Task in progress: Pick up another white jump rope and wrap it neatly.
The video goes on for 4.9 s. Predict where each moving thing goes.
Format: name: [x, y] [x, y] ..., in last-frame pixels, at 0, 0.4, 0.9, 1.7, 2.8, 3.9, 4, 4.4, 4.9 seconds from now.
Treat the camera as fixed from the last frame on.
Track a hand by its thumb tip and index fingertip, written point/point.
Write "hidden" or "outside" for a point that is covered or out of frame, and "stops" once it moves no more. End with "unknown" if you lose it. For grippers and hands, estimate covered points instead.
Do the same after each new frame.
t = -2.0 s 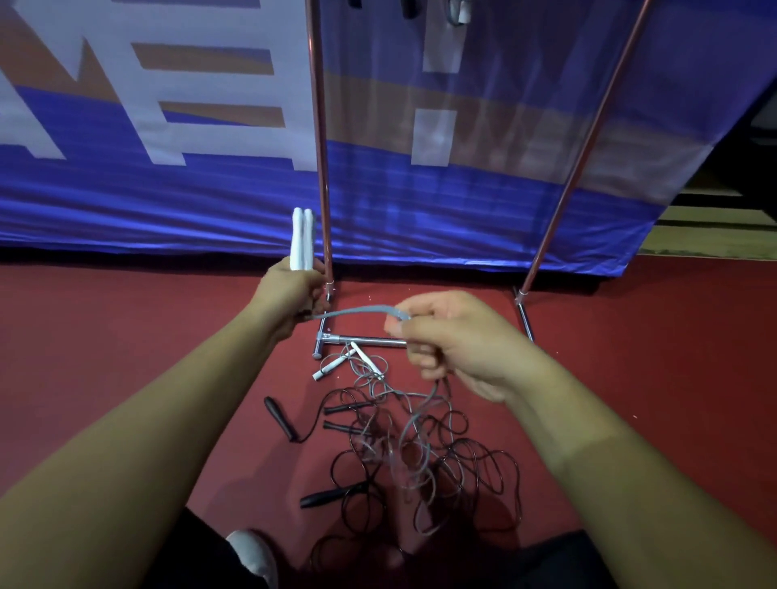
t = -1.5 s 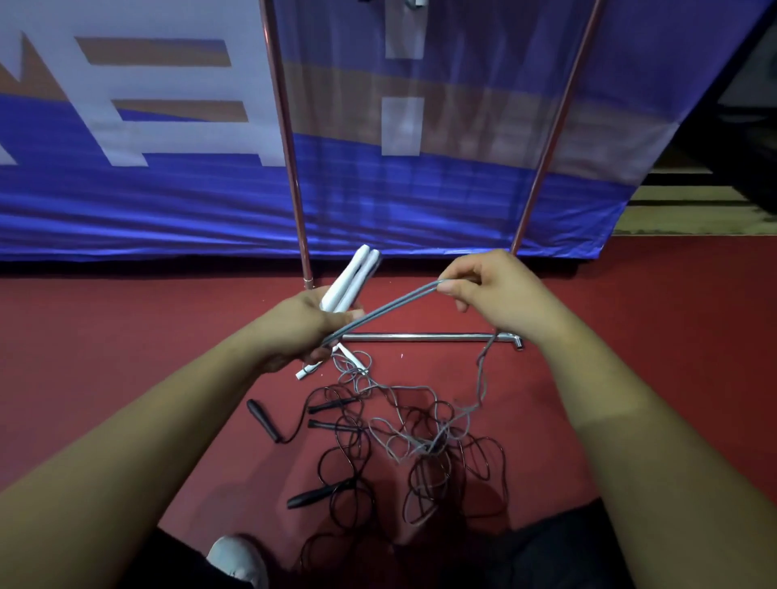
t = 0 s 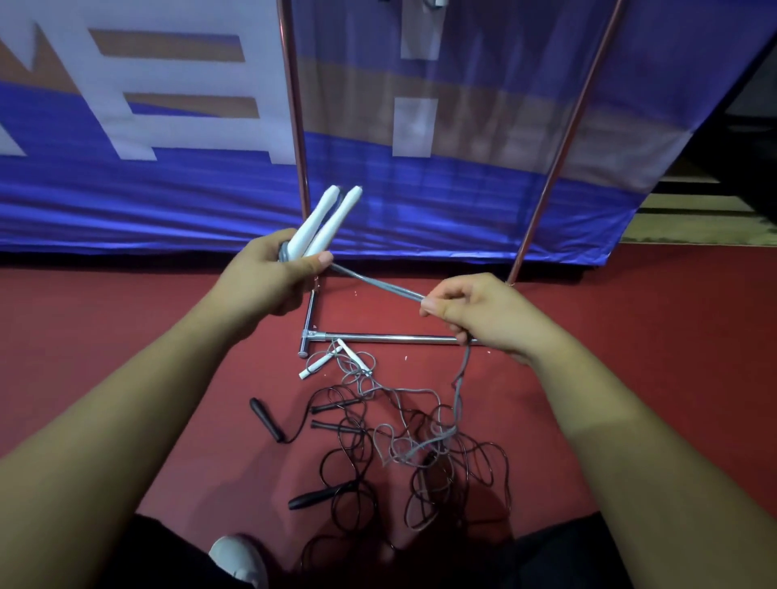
white jump rope with gray cord: [311, 238] [335, 290] [367, 361] [287, 259] [268, 243] [354, 347] [357, 320] [345, 258] [304, 239]
left hand: [329, 256]/[319, 258] [363, 318]/[328, 310] [354, 385]/[341, 375] [277, 259]/[290, 250] [286, 267]/[270, 255] [355, 368]/[349, 347] [364, 344]/[361, 312] [336, 257]/[336, 269] [318, 250]/[301, 243]
right hand: [420, 301]/[422, 316] [427, 276]/[434, 293] [401, 276]/[416, 288] [371, 293]/[373, 288] [386, 304]/[386, 307] [387, 280]/[397, 275] [398, 292]/[397, 290] [385, 298]/[396, 297] [398, 297]/[407, 298]

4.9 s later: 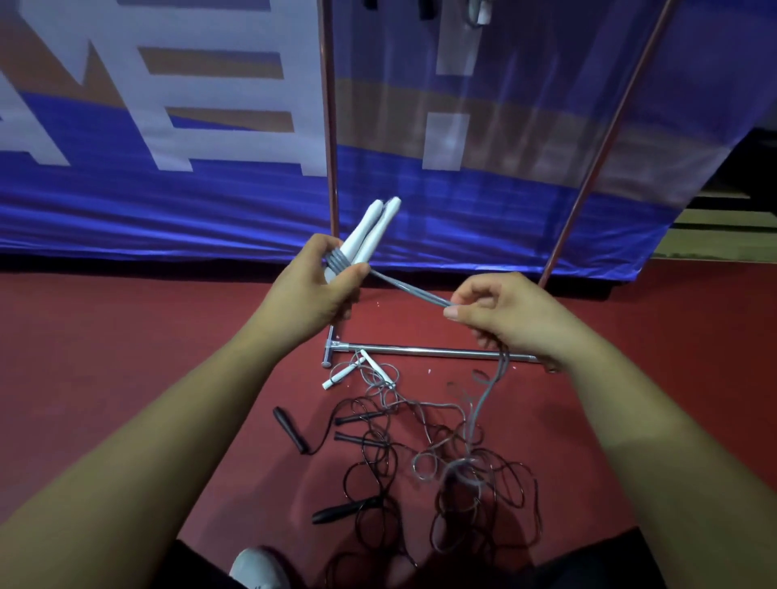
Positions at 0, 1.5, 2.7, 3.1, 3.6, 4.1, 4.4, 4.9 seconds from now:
white jump rope with gray cord: [352, 253] [393, 271] [355, 284] [399, 334] [402, 292] [367, 265] [340, 257] [341, 259]
left hand: [366, 264]/[349, 257] [393, 276]/[397, 278] [369, 298]/[357, 280] [420, 353]/[390, 325] [424, 308]/[414, 305] [365, 252]/[372, 263] [359, 259]/[363, 232] [356, 268]/[342, 245]
right hand: [445, 312]/[453, 314] [428, 311]/[424, 312] [409, 323]/[411, 339] [428, 311]/[428, 319] [442, 297]/[437, 306] [421, 325]/[413, 325] [418, 325]/[420, 328] [418, 324]/[410, 331]

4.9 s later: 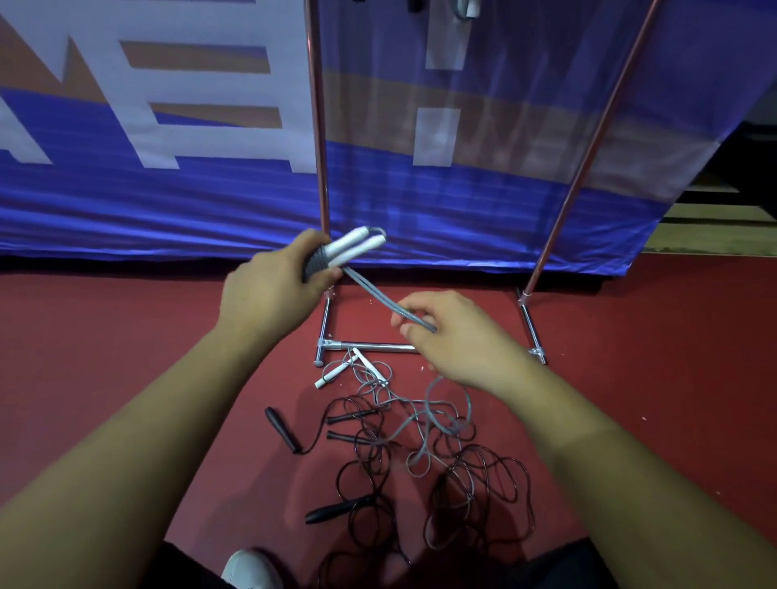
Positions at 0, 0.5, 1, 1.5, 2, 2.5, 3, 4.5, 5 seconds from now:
white jump rope with gray cord: [325, 257] [396, 362] [389, 307] [354, 293] [385, 356] [387, 317] [347, 289] [325, 292] [369, 321]
left hand: [341, 266]/[327, 243] [421, 383]/[397, 341] [398, 290]/[402, 301] [367, 278]/[368, 279] [408, 384]/[379, 369] [399, 291]/[411, 263] [365, 267]/[359, 270] [337, 258]/[338, 263] [376, 323]/[365, 303]
right hand: [404, 323]/[396, 331] [422, 302]/[432, 315] [448, 307]/[445, 303] [453, 318]/[455, 320] [426, 314]/[423, 318] [435, 320]/[442, 320] [434, 321]/[427, 322] [443, 316]/[426, 319] [398, 327]/[396, 332]

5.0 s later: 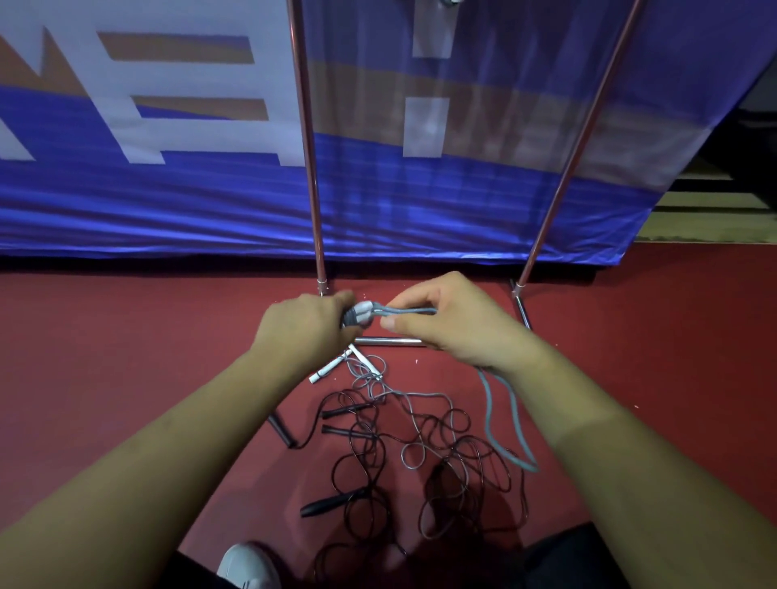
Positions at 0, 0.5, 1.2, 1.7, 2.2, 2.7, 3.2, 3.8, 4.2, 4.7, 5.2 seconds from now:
white jump rope with gray cord: [356, 315] [379, 326] [302, 279] [340, 307] [334, 302] [355, 286] [385, 324] [343, 288] [326, 292] [358, 309] [399, 330]
left hand: [363, 317]/[353, 297] [407, 336]/[399, 342] [311, 231]/[320, 242] [357, 264]/[355, 280] [359, 258]/[361, 264] [376, 298]/[365, 273] [420, 343]/[404, 337] [347, 232]/[372, 231] [339, 236]/[350, 250] [376, 319]/[365, 303] [436, 336]/[417, 344]
right hand: [383, 320]/[382, 325] [428, 277]/[433, 283] [399, 283]/[401, 289] [370, 318]/[365, 310] [392, 296]/[394, 305] [387, 303]/[406, 324] [413, 291]/[411, 291] [406, 309]/[403, 312] [430, 279]/[425, 294] [399, 313]/[402, 326] [412, 283]/[409, 291]

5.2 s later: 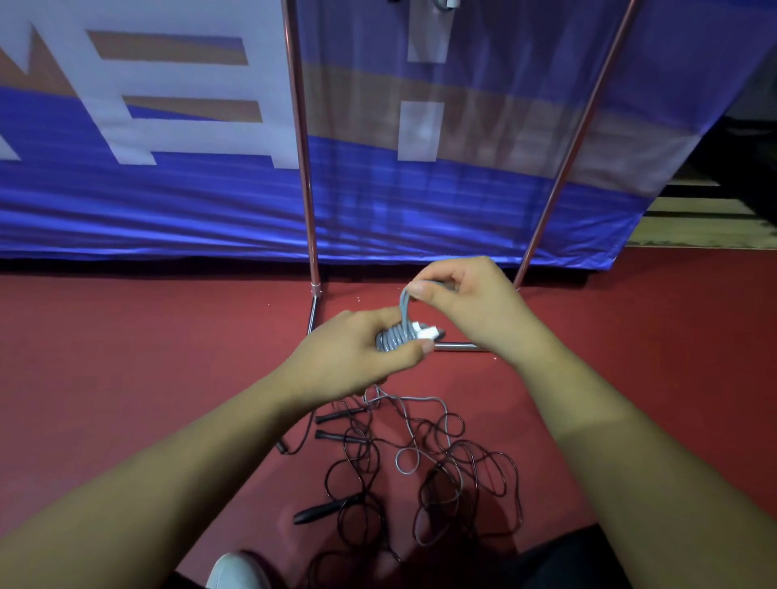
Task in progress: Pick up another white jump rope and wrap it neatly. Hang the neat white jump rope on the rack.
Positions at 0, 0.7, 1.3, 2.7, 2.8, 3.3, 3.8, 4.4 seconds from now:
white jump rope with gray cord: [395, 336] [354, 315] [362, 323] [375, 298] [377, 299] [393, 311] [453, 178] outside
left hand: [432, 342]/[413, 350] [363, 253]/[383, 268] [371, 258]/[394, 275] [410, 302]/[396, 289] [414, 301]/[398, 289] [405, 269]/[407, 276] [503, 128]/[486, 111] outside
right hand: [408, 289]/[405, 297] [408, 298]/[404, 305] [435, 249]/[418, 249] [406, 281]/[407, 293] [408, 284]/[411, 294] [453, 228]/[449, 240] [517, 45]/[520, 42] outside

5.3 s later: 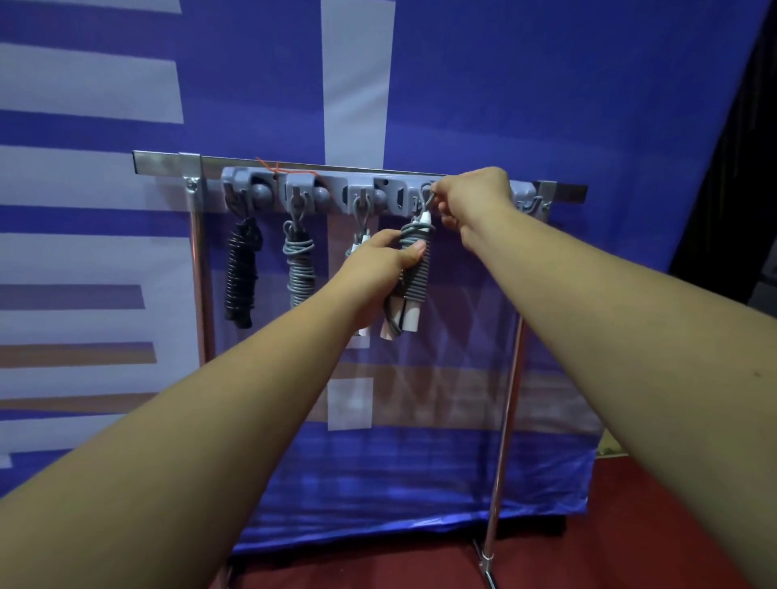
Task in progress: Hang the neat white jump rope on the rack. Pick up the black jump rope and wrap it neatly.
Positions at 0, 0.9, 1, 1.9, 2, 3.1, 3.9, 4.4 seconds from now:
white jump rope with gray cord: [413, 273] [408, 308] stops
left hand: [420, 246]/[421, 243] [329, 521]/[318, 502] outside/[302, 573] outside outside outside outside outside
right hand: [438, 198]/[442, 190] [401, 520]/[427, 495] [386, 581]/[413, 554] outside outside outside outside outside

